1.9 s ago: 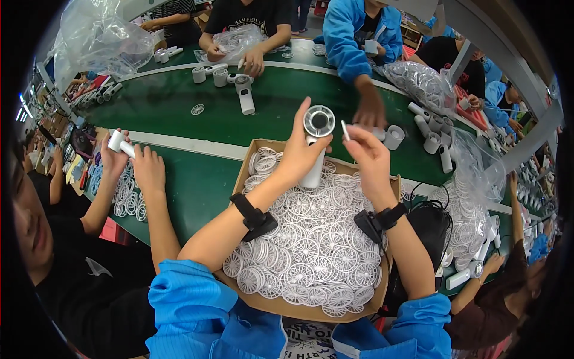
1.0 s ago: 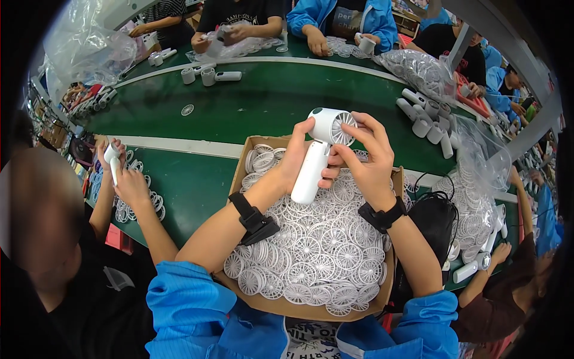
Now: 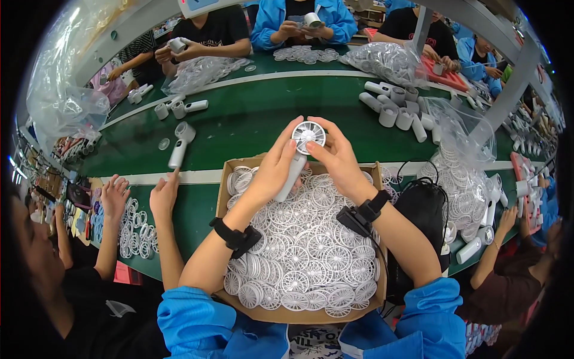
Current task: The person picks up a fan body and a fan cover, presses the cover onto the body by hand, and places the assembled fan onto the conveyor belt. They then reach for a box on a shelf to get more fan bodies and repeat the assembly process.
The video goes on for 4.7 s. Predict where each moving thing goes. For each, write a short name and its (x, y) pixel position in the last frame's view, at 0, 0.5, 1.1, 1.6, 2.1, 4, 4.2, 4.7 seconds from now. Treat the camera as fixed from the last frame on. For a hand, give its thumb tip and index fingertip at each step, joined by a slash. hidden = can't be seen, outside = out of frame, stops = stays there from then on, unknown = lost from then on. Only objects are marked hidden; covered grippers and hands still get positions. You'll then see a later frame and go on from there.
white handheld fan body: (299, 158) (291, 157) (219, 131) stops
white handheld fan body: hidden hidden hidden hidden (348, 112) (295, 163) (300, 160) (301, 164)
left hand: (292, 141)/(302, 125) (286, 138)/(292, 127) (333, 102)/(338, 96) (352, 117)/(364, 102) (350, 118)/(360, 105) (294, 160)/(271, 122) (301, 163)/(284, 123) (304, 164)/(288, 126)
right hand: (309, 144)/(307, 120) (309, 141)/(302, 129) (293, 211)/(281, 196) (287, 198)/(272, 185) (294, 209)/(286, 199) (307, 159)/(307, 135) (304, 162)/(304, 140) (306, 163)/(302, 143)

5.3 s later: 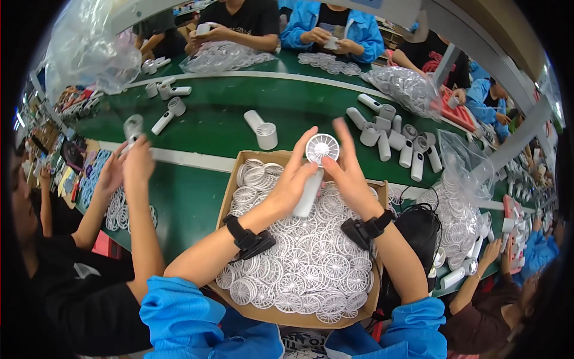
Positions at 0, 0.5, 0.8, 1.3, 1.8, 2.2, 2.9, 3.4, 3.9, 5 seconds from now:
white handheld fan body: (315, 171) (300, 171) (287, 72) (287, 72) (287, 72) (287, 72) hidden hidden hidden hidden
white handheld fan body: hidden hidden hidden (342, 115) (338, 120) (348, 128) (294, 144) (309, 152) (304, 152) (319, 170)
round white spoked fan cover: hidden hidden hidden hidden hidden (306, 191) (315, 191) (339, 156) (333, 154) (329, 151)
left hand: (318, 168)/(315, 135) (321, 166)/(314, 133) (293, 102)/(282, 80) (337, 129)/(351, 118) (339, 144)/(353, 129) (359, 129)/(360, 116) (308, 135)/(282, 106) (326, 160)/(297, 112) (323, 153)/(291, 115) (329, 169)/(319, 131)
right hand: (323, 158)/(329, 130) (328, 151)/(319, 135) (294, 204)/(286, 184) (298, 213)/(294, 204) (305, 214)/(297, 199) (314, 205)/(308, 196) (321, 186)/(314, 184) (342, 155)/(339, 147) (329, 168)/(336, 147) (332, 164)/(332, 147)

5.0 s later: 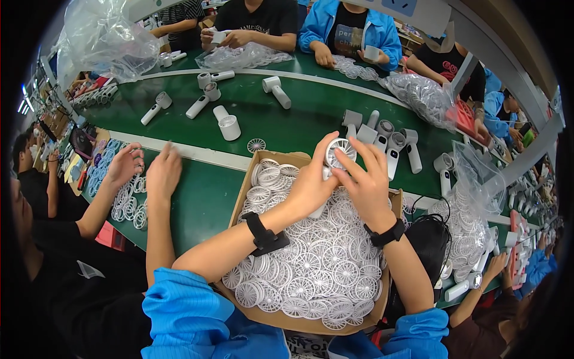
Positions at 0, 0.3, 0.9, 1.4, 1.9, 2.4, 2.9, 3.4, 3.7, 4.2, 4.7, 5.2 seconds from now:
white handheld fan body: (329, 173) (338, 171) (309, 114) (251, 99) stops
white handheld fan body: (352, 123) (352, 123) (352, 123) (338, 124) (325, 159) (321, 161) (326, 174) (325, 174) (327, 175) (326, 175) (326, 174) (334, 178)
round white spoked fan cover: hidden hidden hidden hidden (351, 157) (351, 155) (340, 156) (340, 156) (341, 154) (339, 154) (336, 150) (348, 159)
left hand: (339, 173)/(332, 133) (340, 163)/(338, 129) (317, 113)/(310, 103) (336, 135)/(327, 131) (342, 163)/(316, 112) (340, 158)/(302, 108) (335, 172)/(324, 126) (336, 173)/(323, 128) (337, 173)/(327, 130) (337, 172)/(327, 133) (340, 172)/(330, 132) (342, 161)/(345, 134)
right hand: (343, 168)/(343, 151) (346, 159)/(343, 139) (317, 198)/(312, 178) (319, 206)/(312, 196) (354, 157)/(356, 142) (344, 169)/(352, 150) (338, 172)/(344, 151) (336, 173)/(341, 153) (337, 172)/(341, 153) (337, 173)/(340, 154) (341, 163)/(344, 140) (353, 156)/(350, 137)

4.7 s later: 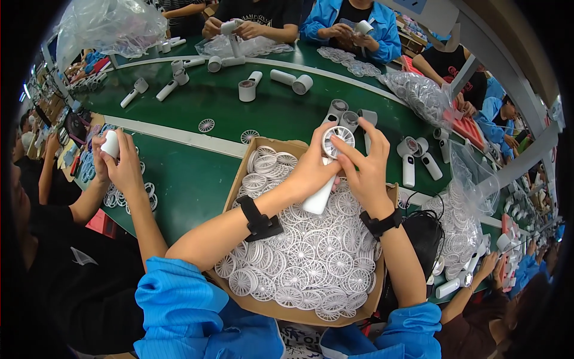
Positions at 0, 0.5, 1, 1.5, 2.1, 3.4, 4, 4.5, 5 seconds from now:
white handheld fan body: (328, 164) (339, 169) (261, 80) stops
white handheld fan body: (335, 113) (335, 113) (327, 111) (310, 109) (331, 143) (331, 164) (334, 168) (336, 167) (333, 122)
round white spoked fan cover: (338, 142) (349, 151) hidden hidden hidden hidden hidden hidden hidden
round white spoked fan cover: hidden hidden hidden (321, 168) (353, 151) (345, 147) (346, 148) (349, 146) hidden
left hand: (340, 163)/(332, 124) (344, 153)/(348, 126) (316, 129)/(313, 109) (326, 110)/(317, 104) (345, 154)/(315, 92) (336, 163)/(330, 119) (339, 165)/(332, 122) (342, 158)/(339, 123) (335, 113)/(320, 96)
right hand: (342, 154)/(346, 132) (355, 149)/(352, 130) (311, 208)/(306, 196) (328, 179)/(331, 176) (355, 150)/(351, 140) (340, 162)/(348, 143) (341, 165)/(346, 147) (351, 153)/(350, 130) (332, 162)/(334, 146)

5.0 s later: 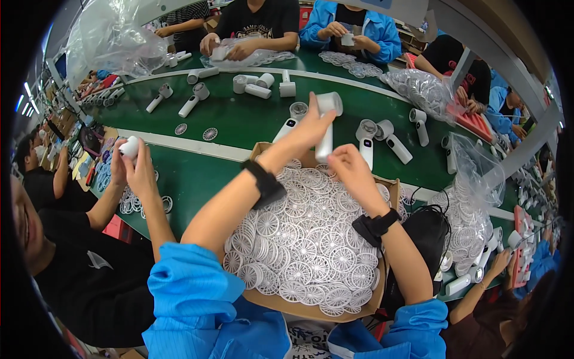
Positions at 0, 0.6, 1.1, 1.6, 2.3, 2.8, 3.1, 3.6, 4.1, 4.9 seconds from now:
white handheld fan body: (249, 87) (249, 87) (249, 87) (249, 87) (249, 87) (249, 87) (249, 87) (249, 87) (249, 87) (214, 67)
white handheld fan body: (326, 123) (301, 100) (304, 142) (308, 150) (319, 167) (323, 171) (322, 171) (312, 172) (265, 103) (265, 103)
round white spoked fan cover: hidden hidden (334, 148) (341, 153) (331, 148) (333, 149) (341, 146) (350, 150) hidden hidden
left hand: (328, 114)/(315, 99) (302, 110)/(301, 115) (324, 151)/(309, 127) (330, 152)/(288, 101) (332, 163)/(310, 118) (336, 170)/(321, 126) (339, 163)/(328, 123) (343, 154)/(343, 120) (242, 94)/(237, 93) (225, 83)/(220, 85)
right hand: (328, 162)/(330, 147) (317, 201)/(313, 188) (343, 149)/(338, 142) (342, 151)/(334, 145) (328, 166)/(333, 147) (329, 167)/(335, 150) (340, 158)/(341, 139) (357, 147)/(352, 130) (322, 208)/(308, 189) (319, 194)/(314, 181)

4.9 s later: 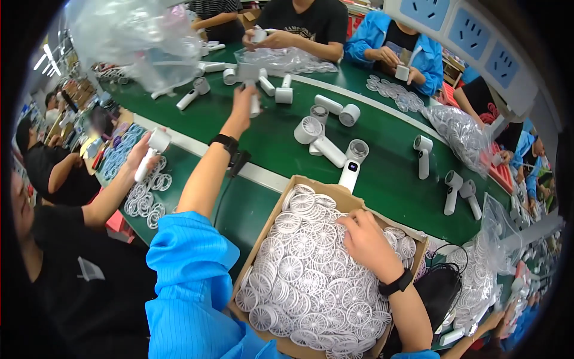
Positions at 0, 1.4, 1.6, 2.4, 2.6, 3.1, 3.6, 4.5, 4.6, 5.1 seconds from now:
white handheld fan body: (251, 90) (363, 207) (364, 202) (376, 223) (380, 227) (384, 236) (380, 239) (408, 169) stops
white handheld fan body: (353, 163) (353, 163) (353, 163) (353, 163) (353, 163) (353, 163) (353, 163) (352, 150) (358, 181) (367, 199)
round white spoked fan cover: hidden (383, 199) (386, 197) (389, 199) (390, 198) (391, 200) (395, 207) hidden hidden hidden
round white spoked fan cover: hidden hidden hidden hidden hidden hidden hidden (373, 210) (390, 198) (392, 203)
left hand: (253, 89)/(247, 89) (373, 200)/(337, 142) (371, 193)/(342, 138) (377, 218)/(376, 164) (379, 217)/(377, 164) (384, 225)/(384, 171) (388, 213)/(391, 172) (365, 156)/(361, 151) (376, 184)/(370, 164) (386, 211)/(363, 151)
right hand: (342, 237)/(339, 223) (384, 207)/(398, 190) (376, 210)/(388, 190) (376, 215)/(390, 199) (377, 215)/(389, 200) (381, 214)/(398, 192) (399, 204)/(397, 180) (368, 215)/(365, 204) (384, 201)/(382, 190) (393, 204)/(389, 194)

